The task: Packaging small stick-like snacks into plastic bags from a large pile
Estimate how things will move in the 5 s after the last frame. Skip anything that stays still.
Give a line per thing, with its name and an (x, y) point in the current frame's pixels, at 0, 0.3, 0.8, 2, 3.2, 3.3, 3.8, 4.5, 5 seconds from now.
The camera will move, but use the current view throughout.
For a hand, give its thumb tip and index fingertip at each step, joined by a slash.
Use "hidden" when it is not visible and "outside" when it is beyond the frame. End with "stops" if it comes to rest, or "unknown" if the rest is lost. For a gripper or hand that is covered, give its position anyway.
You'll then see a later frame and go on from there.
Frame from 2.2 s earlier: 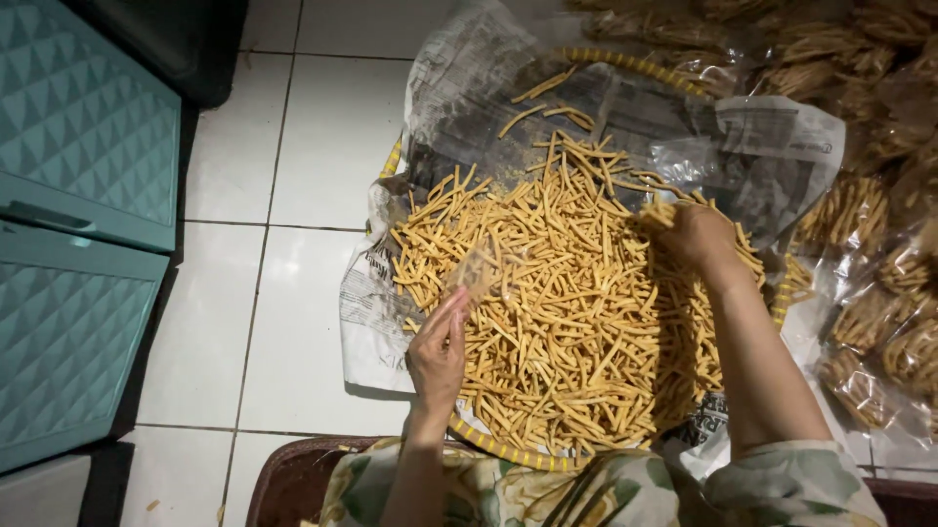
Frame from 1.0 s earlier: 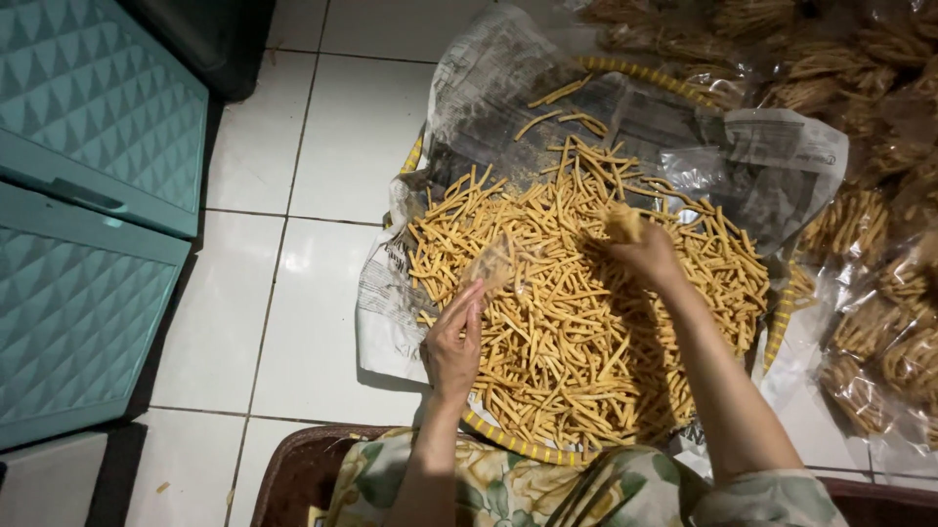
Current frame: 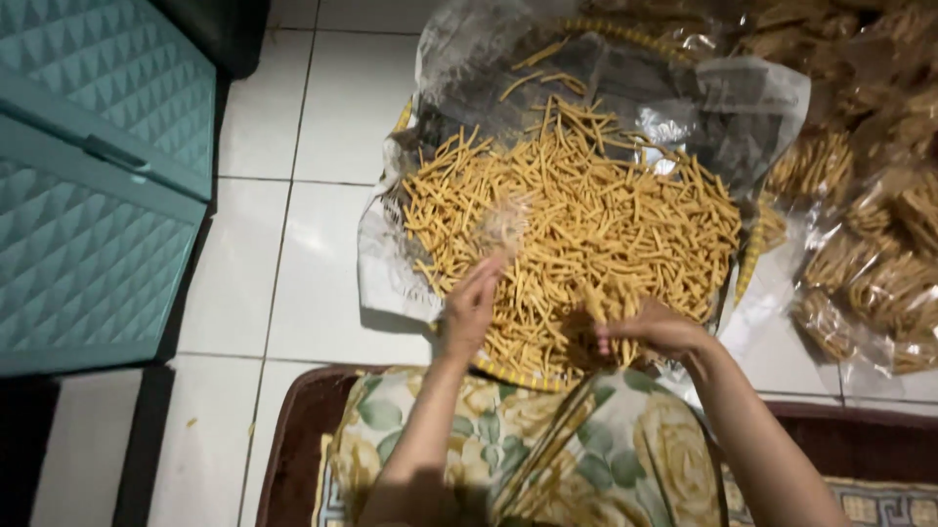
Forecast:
small clear plastic bag: (503, 228) (581, 261) (577, 285) (553, 291) (543, 280) (545, 279) (546, 285) (541, 294) (533, 296)
handful of yellow snack sticks: (611, 313) (601, 339) (601, 353) (573, 360) (567, 350) (565, 349) (568, 358) (561, 358) (560, 357)
left hand: (494, 277)/(500, 261) (593, 300)/(611, 290) (596, 329)/(608, 304) (538, 338)/(561, 321) (539, 342)/(560, 321) (541, 342)/(562, 316) (549, 356)/(574, 335) (564, 348)/(566, 337) (553, 349)/(559, 344)
right hand: (597, 330)/(600, 326) (595, 378)/(602, 354) (579, 380)/(582, 358) (554, 387)/(544, 356) (540, 385)/(550, 350) (545, 395)/(551, 352) (546, 393)/(551, 356) (548, 390)/(550, 342) (545, 387)/(549, 332)

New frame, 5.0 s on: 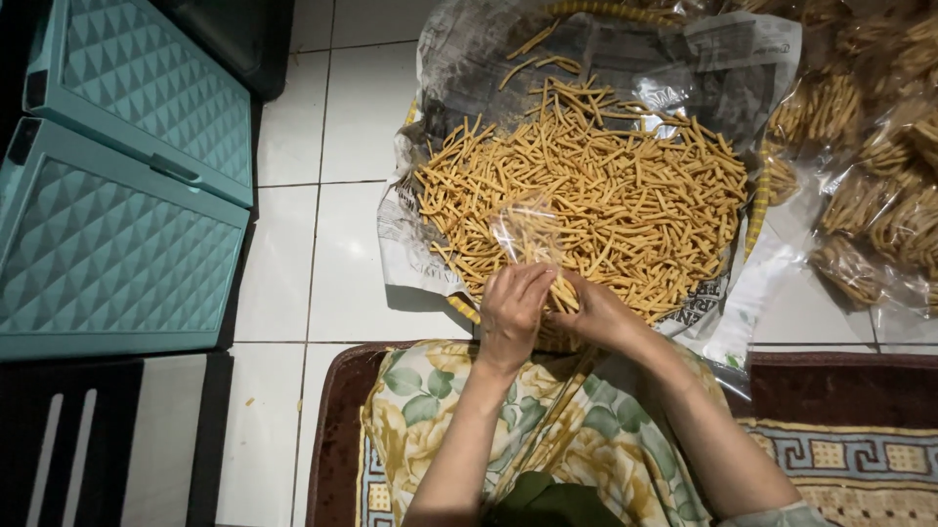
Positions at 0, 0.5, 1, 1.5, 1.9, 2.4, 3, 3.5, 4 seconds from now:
left hand: (550, 282)/(554, 276) (543, 288)/(556, 272) (543, 290)/(559, 272) (545, 293)/(560, 274) (543, 297)/(559, 276) (553, 299)/(566, 285) (540, 299)/(556, 286) (546, 284)/(544, 271) (539, 275)/(538, 271)
right hand: (549, 323)/(552, 274) (558, 326)/(555, 297) (557, 319)/(553, 296) (552, 308)/(549, 293) (553, 315)/(549, 288) (553, 312)/(549, 283) (563, 310)/(561, 284) (547, 313)/(551, 275) (545, 328)/(554, 278)

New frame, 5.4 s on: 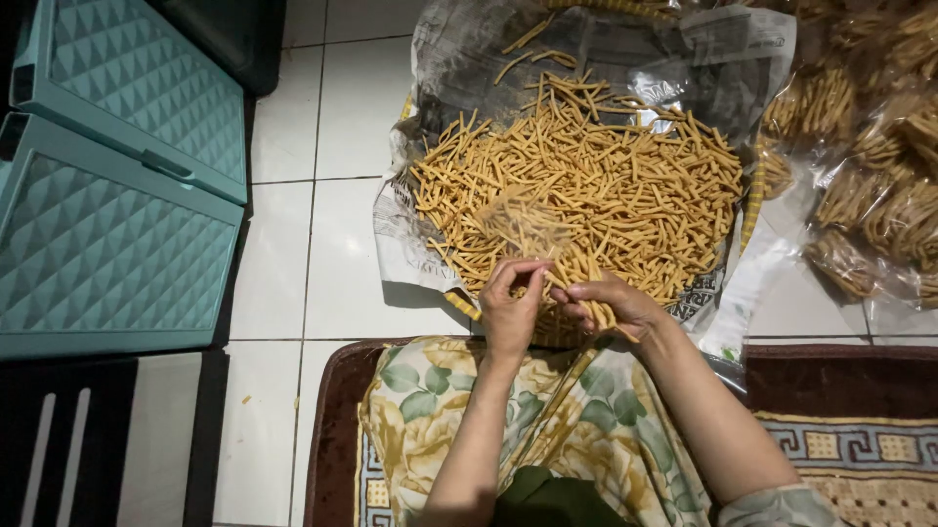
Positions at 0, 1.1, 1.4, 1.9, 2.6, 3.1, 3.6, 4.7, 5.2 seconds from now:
small clear plastic bag: (525, 231) (525, 216) (527, 214) (528, 212) (466, 170) (438, 166) (445, 166) (452, 177) (455, 214)
handful of yellow snack sticks: (583, 288) (564, 281) (559, 279) (554, 273) (498, 231) (481, 228) (486, 230) (492, 229) (531, 257)
left hand: (546, 270)/(547, 262) (537, 266)/(536, 264) (539, 263)/(538, 260) (530, 263)/(530, 259) (471, 216)/(468, 213) (463, 208)/(458, 204) (463, 223)/(463, 221) (478, 221)/(477, 215) (430, 228)/(428, 221)
right hand: (571, 300)/(562, 290) (536, 295)/(541, 259) (531, 297)/(535, 258) (547, 306)/(545, 251) (507, 259)/(503, 212) (486, 262)/(481, 213) (484, 264)/(485, 215) (499, 261)/(498, 199) (501, 239)/(498, 237)

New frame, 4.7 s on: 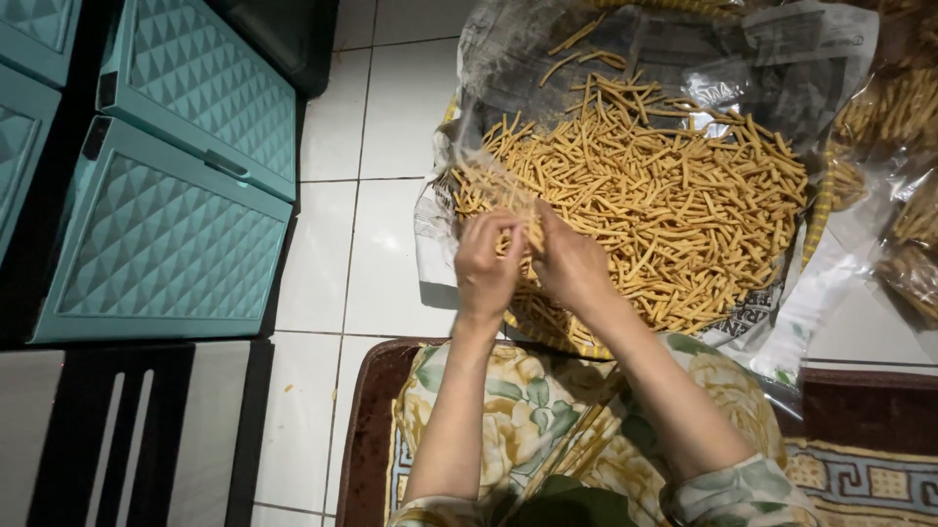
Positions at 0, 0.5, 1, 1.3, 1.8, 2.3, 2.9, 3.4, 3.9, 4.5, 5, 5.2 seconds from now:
small clear plastic bag: (495, 183) (496, 219) (514, 231) (517, 234) (527, 237) (554, 245) (544, 235) (525, 229) (525, 231) (517, 233) (512, 239) (507, 236)
handful of yellow snack sticks: (533, 236) (573, 266) (567, 262) (566, 259) (578, 269) (557, 295) (564, 276) (561, 260) (549, 253) (554, 270) stops
left hand: (520, 228)/(520, 222) (470, 233)/(469, 225) (513, 246)/(489, 238) (529, 262)/(523, 258) (496, 253)/(506, 249) (523, 263)/(533, 242) (522, 267)/(533, 238) (530, 268)/(546, 239) (526, 263)/(541, 231) (536, 266)/(558, 247) (540, 269)/(553, 254) (541, 261)/(549, 250)
right hand: (539, 268)/(540, 205) (542, 247)/(539, 244) (542, 241)/(550, 235) (553, 246)/(563, 238) (545, 272)/(541, 268) (536, 302)/(534, 305) (550, 275)/(548, 280) (533, 268)/(541, 268) (544, 288)/(557, 221) (551, 285)/(556, 226) (552, 283)/(557, 244) (561, 282)/(563, 224)

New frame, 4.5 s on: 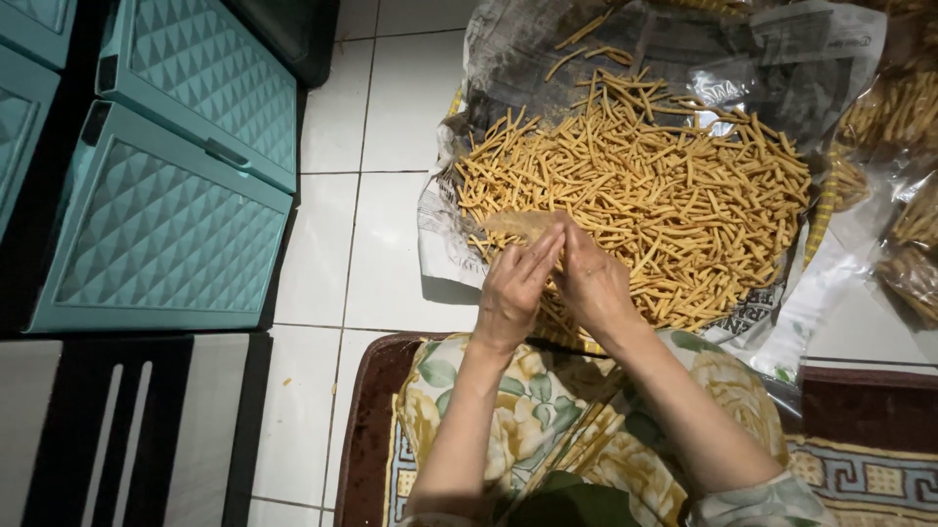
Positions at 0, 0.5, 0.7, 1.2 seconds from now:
handful of yellow snack sticks: (558, 263) (557, 265) (555, 258) (588, 261)
left hand: (541, 259)/(564, 240) (545, 262)/(559, 247) (546, 254)/(555, 244) (500, 239)/(489, 226)
right hand: (554, 278)/(561, 220) (556, 277)/(561, 238) (564, 276)/(568, 218) (569, 247)/(575, 247)

